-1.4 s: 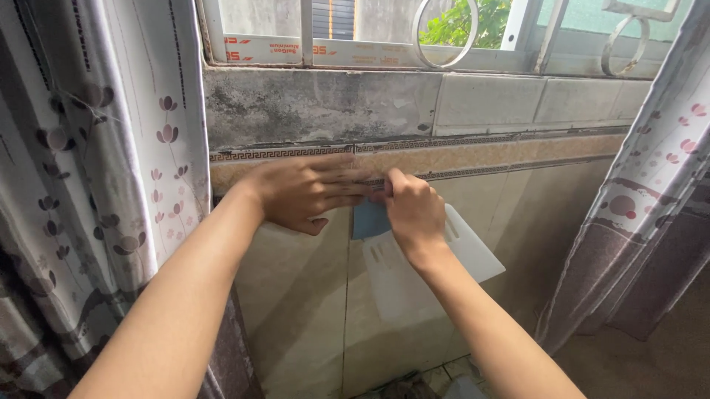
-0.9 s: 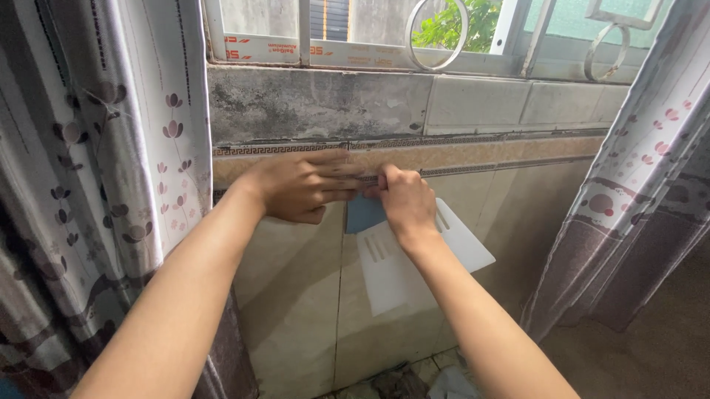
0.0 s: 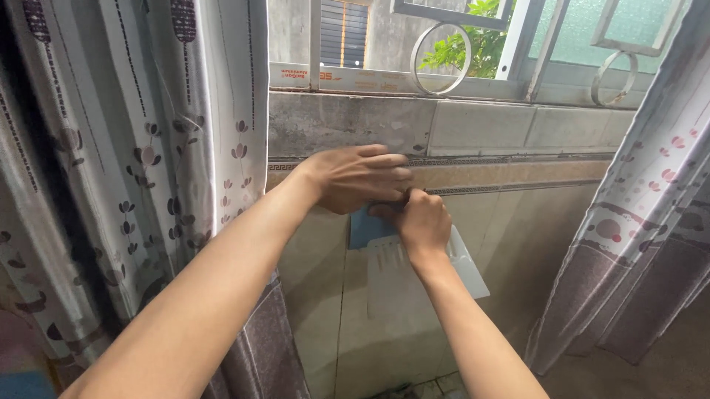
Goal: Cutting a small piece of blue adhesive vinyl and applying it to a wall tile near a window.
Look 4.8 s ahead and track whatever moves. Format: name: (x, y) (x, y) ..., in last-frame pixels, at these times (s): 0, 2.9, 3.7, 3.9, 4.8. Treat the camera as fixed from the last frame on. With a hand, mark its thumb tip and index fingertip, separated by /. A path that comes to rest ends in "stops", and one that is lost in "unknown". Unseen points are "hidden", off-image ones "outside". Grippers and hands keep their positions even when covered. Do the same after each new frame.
small blue vinyl piece: (371, 227) (370, 219) (380, 202) (377, 203) (370, 212)
white slotted plastic scraper: (419, 272) hidden (376, 235) (374, 239) (366, 231)
left hand: (367, 199)/(394, 190) (362, 194)/(401, 185) (362, 202)/(416, 152) (363, 203)/(417, 154) (327, 291)/(330, 276)
right hand: (373, 210)/(403, 211) outside/(456, 388) (378, 238)/(364, 222) (378, 240)/(363, 222) (389, 234)/(378, 222)

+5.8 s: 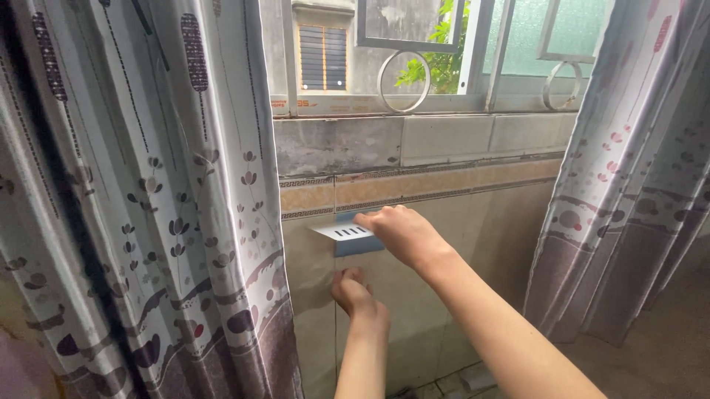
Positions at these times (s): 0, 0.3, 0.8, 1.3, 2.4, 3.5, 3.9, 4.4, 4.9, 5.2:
small blue vinyl piece: (359, 237) (362, 235) (364, 234) (373, 218) (374, 298) (387, 320) (369, 249) (365, 238) stops
white slotted plastic scraper: (356, 231) (359, 230) (358, 227) (372, 236) (500, 323) (444, 372) (407, 303) (406, 292) (393, 285) (387, 285)
left hand: (358, 270)/(342, 266) (349, 254)/(345, 252) (339, 256)/(353, 243) (382, 238)/(360, 233) (364, 294)/(362, 284) (389, 322)/(390, 303) (354, 256)/(359, 247) (346, 231)/(346, 231) (347, 221)/(345, 224) (344, 220)/(342, 225)
right hand: (387, 224)/(355, 220) (390, 223)/(357, 218) (389, 220)/(357, 215) (401, 229)/(384, 228) (518, 289)/(504, 273) (404, 306)/(401, 304) (383, 241)/(388, 240) (376, 232)/(384, 230) (373, 222)/(382, 224) (372, 219)/(383, 225)

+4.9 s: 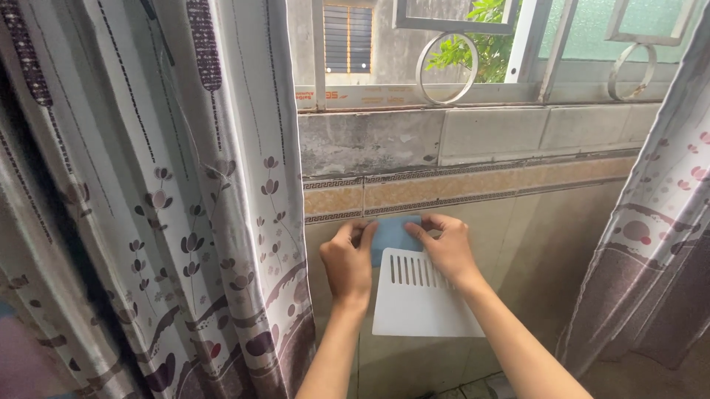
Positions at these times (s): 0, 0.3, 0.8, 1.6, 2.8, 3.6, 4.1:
white slotted plastic scraper: (424, 295) (417, 295) (414, 295) (413, 292) (419, 288) (422, 283) (423, 280)
left hand: (376, 223)/(373, 226) (373, 221)/(371, 226) (371, 223)/(363, 230) (372, 218)/(363, 229) (371, 217)/(362, 227) (374, 222)/(362, 232) (368, 214)/(361, 206)
right hand: (405, 223)/(414, 225) (404, 221)/(415, 227) (401, 221)/(416, 227) (402, 219)/(418, 228) (408, 214)/(416, 227) (408, 214)/(426, 237) (405, 217)/(429, 239)

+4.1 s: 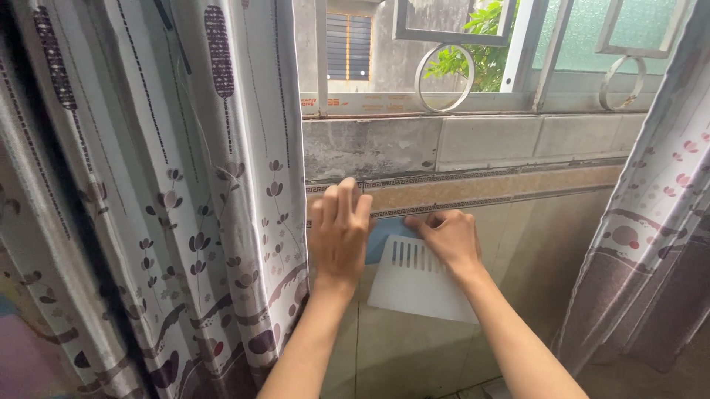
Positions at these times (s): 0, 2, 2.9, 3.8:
small blue vinyl piece: (387, 235) (392, 240) (400, 243) (403, 242)
white slotted plastic scraper: (422, 280) hidden (391, 314) (386, 301)
left hand: (368, 215)/(362, 206) (370, 224)/(398, 217) (360, 220)/(384, 220) (358, 220)/(384, 222)
right hand: (405, 218)/(428, 240) (443, 390)/(438, 380) (381, 258)/(381, 261) (404, 261)/(400, 250)

